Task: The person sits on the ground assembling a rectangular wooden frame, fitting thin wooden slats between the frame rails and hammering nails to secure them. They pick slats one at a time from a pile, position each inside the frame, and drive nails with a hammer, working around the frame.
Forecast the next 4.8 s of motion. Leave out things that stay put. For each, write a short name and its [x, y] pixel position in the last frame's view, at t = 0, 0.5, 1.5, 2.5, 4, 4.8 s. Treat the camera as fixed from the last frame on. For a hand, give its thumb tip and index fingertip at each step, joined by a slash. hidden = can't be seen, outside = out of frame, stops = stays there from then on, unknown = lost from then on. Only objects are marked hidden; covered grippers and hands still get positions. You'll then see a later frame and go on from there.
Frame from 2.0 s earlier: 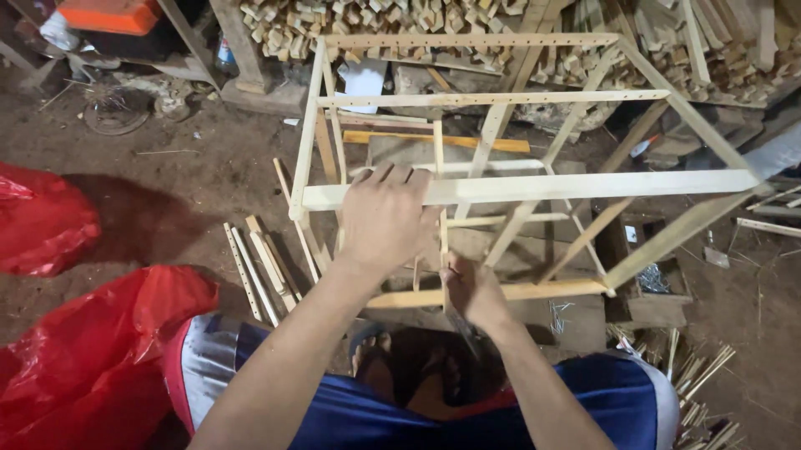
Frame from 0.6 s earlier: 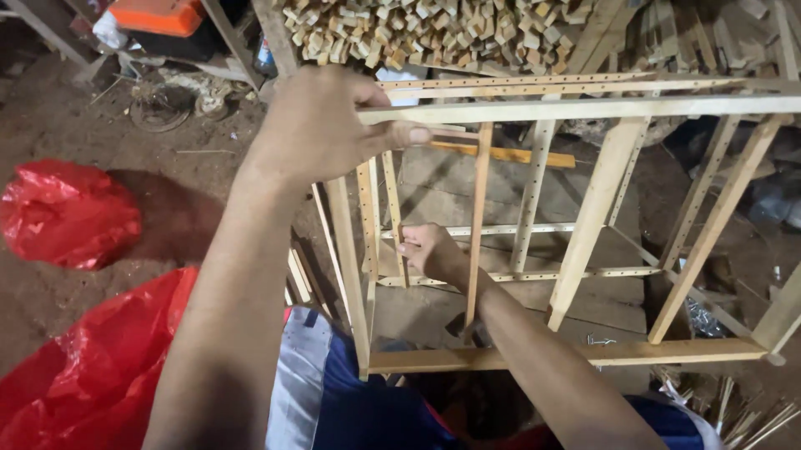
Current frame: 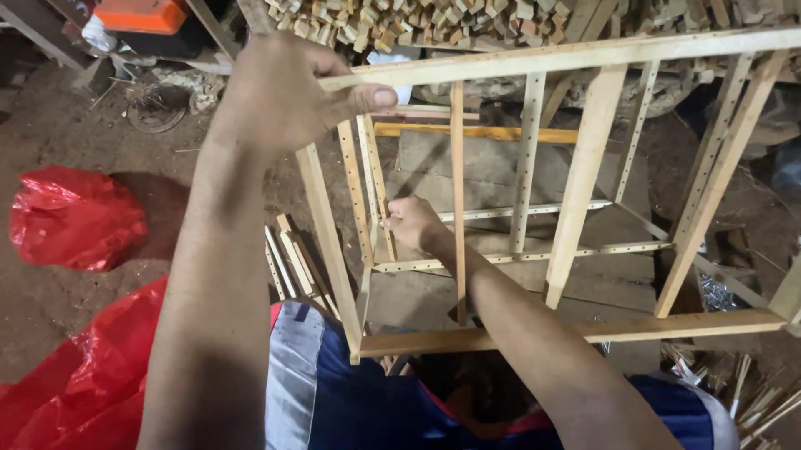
rectangular wooden frame: [538, 194] [551, 198] [543, 203] [520, 203] [529, 174] [507, 166]
thin drilled wooden slat: [378, 190] [376, 191] [404, 201] [380, 209] [428, 156] [451, 175]
left hand: [389, 104]/[343, 82] [384, 104]/[338, 88] [390, 112]/[345, 93] [396, 117]/[347, 126] [419, 170]/[351, 169] [416, 243]/[381, 214]
right hand: [389, 225]/[391, 230] [383, 228]/[391, 235] [400, 200]/[395, 182] [377, 148]/[367, 165] [427, 152]/[423, 156] [456, 172]/[448, 172]

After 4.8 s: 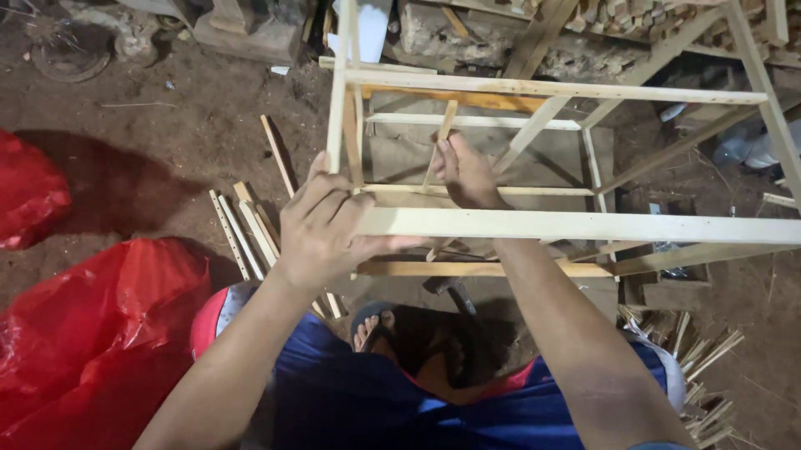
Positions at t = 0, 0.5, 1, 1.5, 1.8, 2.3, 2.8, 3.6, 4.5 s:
rectangular wooden frame: [526, 144] [528, 131] [547, 94] [552, 103] [551, 103] [538, 105] [552, 99] [544, 123] [557, 111]
thin drilled wooden slat: [439, 145] [449, 136] [460, 107] [457, 120] [457, 127] [444, 139] [457, 118] [457, 119] [455, 127]
left hand: [415, 227]/[375, 194] [425, 201]/[384, 173] [454, 109]/[446, 68] [467, 92]/[471, 81] [472, 85]/[473, 76] [468, 88]/[470, 82] [467, 89]/[466, 78] [465, 83]/[463, 76] [462, 94]/[461, 83]
right hand: [445, 142]/[434, 142] [454, 128]/[443, 133] [451, 114]/[446, 123] [459, 117]/[452, 131] [438, 161]/[446, 159] [435, 171]/[443, 174] [432, 185]/[441, 169] [478, 277]/[480, 279] [521, 106]/[522, 104]

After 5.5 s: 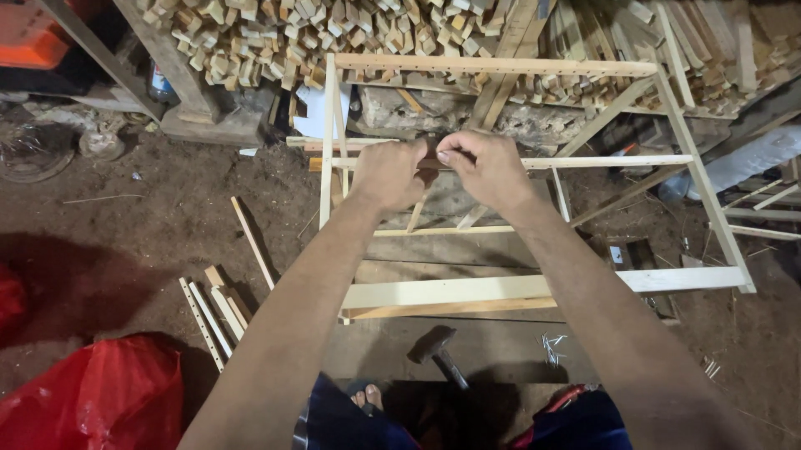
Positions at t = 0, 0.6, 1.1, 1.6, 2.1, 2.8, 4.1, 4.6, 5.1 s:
hammer: [441, 356] [441, 356] [441, 356] [441, 356] [441, 356] [445, 363] [470, 135] [464, 152] [465, 154]
left hand: [416, 180]/[414, 167] [412, 179]/[412, 169] [414, 179]/[415, 167] [429, 168]/[426, 156] [424, 164]/[432, 157] [422, 156]/[426, 157] [424, 159]/[425, 155] [421, 159]/[416, 156] [421, 166]/[410, 161]
right hand: [441, 159]/[440, 155] [444, 156]/[442, 155] [443, 159]/[439, 156] [446, 160]/[439, 155] [450, 165]/[439, 152] [453, 381]/[460, 363] [477, 194]/[476, 144] [468, 197]/[466, 150] [469, 206]/[466, 158]

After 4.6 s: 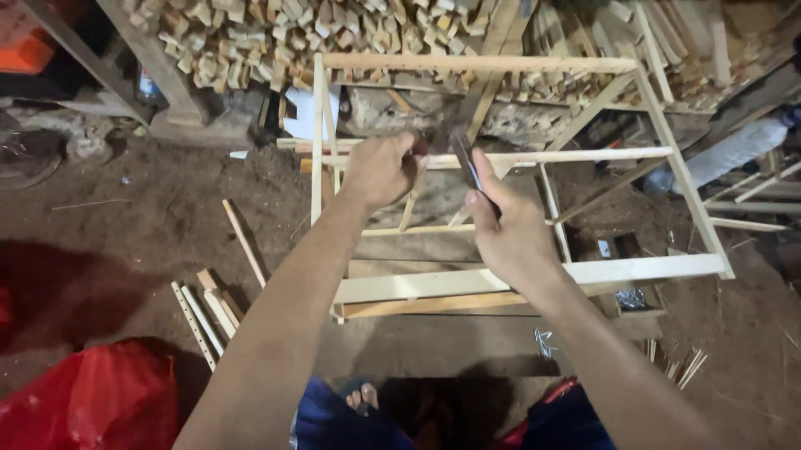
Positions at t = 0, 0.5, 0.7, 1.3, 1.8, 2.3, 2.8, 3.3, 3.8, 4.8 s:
rectangular wooden frame: [498, 179] [498, 172] [499, 173] [499, 171] [499, 176] [496, 171] [464, 196] stops
hammer: [463, 153] [464, 154] [469, 140] [455, 153] [461, 149] [476, 187] [419, 348] [430, 341] stops
thin drilled wooden slat: [411, 200] [409, 198] [410, 198] [408, 198] [411, 201] [408, 200] [390, 181] stops
thin drilled wooden slat: hidden hidden hidden hidden hidden hidden [247, 355] [247, 355] [237, 347] [357, 331]
left hand: [418, 159]/[413, 155] [417, 164]/[406, 160] [410, 166]/[401, 163] [406, 164]/[398, 165] [403, 167]/[397, 169] [407, 166]/[406, 154] [374, 362]/[373, 360] [311, 385]/[307, 392] [282, 397]/[282, 402] [422, 392]/[410, 380]
right hand: [467, 198]/[465, 151] [468, 206]/[465, 159] [475, 193]/[471, 146] [468, 195]/[462, 143] [467, 191]/[464, 146] [487, 238]/[486, 187] [416, 368]/[421, 341] [354, 366]/[355, 358] [299, 393]/[306, 400] [400, 373]/[404, 351]

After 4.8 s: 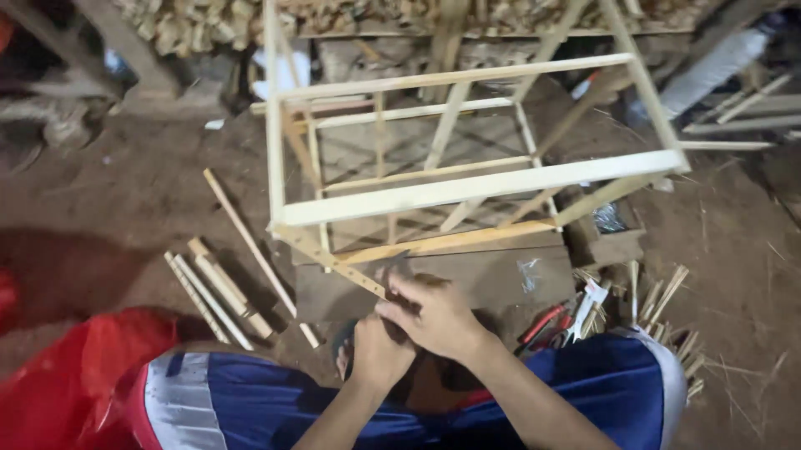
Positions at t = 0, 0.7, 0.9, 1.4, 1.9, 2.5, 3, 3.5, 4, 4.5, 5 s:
rectangular wooden frame: [451, 125] [428, 123] [411, 124] [430, 120] [448, 109] [448, 109] [448, 109] [434, 98] [440, 100] [455, 85] [449, 117]
thin drilled wooden slat: [344, 269] [538, 214] [528, 229] [500, 264] [517, 285] [535, 271] [491, 171] [438, 146] [449, 135] [436, 125] [441, 164]
left hand: [412, 324]/[400, 316] [440, 183]/[424, 161] [421, 193]/[403, 168] [496, 192]/[488, 168] [476, 141]/[469, 131] [528, 147]/[524, 134] [473, 111]/[477, 98] [435, 83]/[434, 80] [441, 77]/[444, 76] [446, 62]/[445, 61] [454, 70]/[446, 74]
right hand: [386, 300]/[388, 281] [514, 259]/[517, 238] [510, 268]/[510, 248] [498, 298]/[491, 289] [522, 331]/[521, 335] [531, 293]/[533, 300] [491, 180]/[489, 193] [438, 176]/[446, 180] [459, 179]/[451, 167] [440, 173]/[449, 172] [450, 183]/[451, 177]

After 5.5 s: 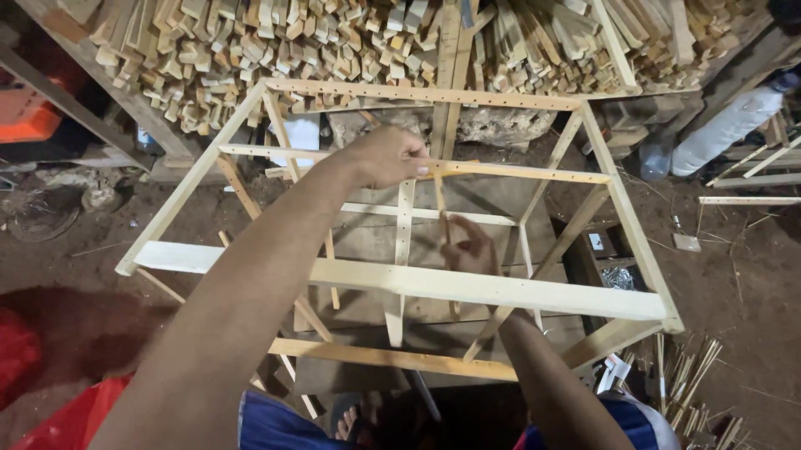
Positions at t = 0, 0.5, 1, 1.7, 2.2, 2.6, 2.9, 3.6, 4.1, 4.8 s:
rectangular wooden frame: [407, 225] [409, 228] [410, 231] [406, 225] [399, 200] [384, 206] [382, 218] stops
thin drilled wooden slat: [447, 240] [433, 243] [428, 249] [426, 244] [426, 239] [431, 243] [442, 247] [460, 250] [414, 416] [422, 449]
left hand: [423, 176]/[418, 174] [429, 171]/[428, 168] [432, 176]/[431, 170] [427, 175]/[427, 172] [414, 187]/[419, 182] [404, 188]/[404, 193] [414, 208]/[420, 177] [463, 220]/[469, 203] [470, 333]/[490, 333] [488, 442]/[486, 427]
right hand: [449, 251]/[449, 221] [436, 240]/[431, 252] [434, 228]/[428, 253] [431, 229]/[425, 255] [428, 236]/[422, 262] [430, 249]/[431, 284] [443, 252]/[441, 285] [475, 260]/[472, 269] [496, 341]/[491, 333] [494, 425]/[492, 421]

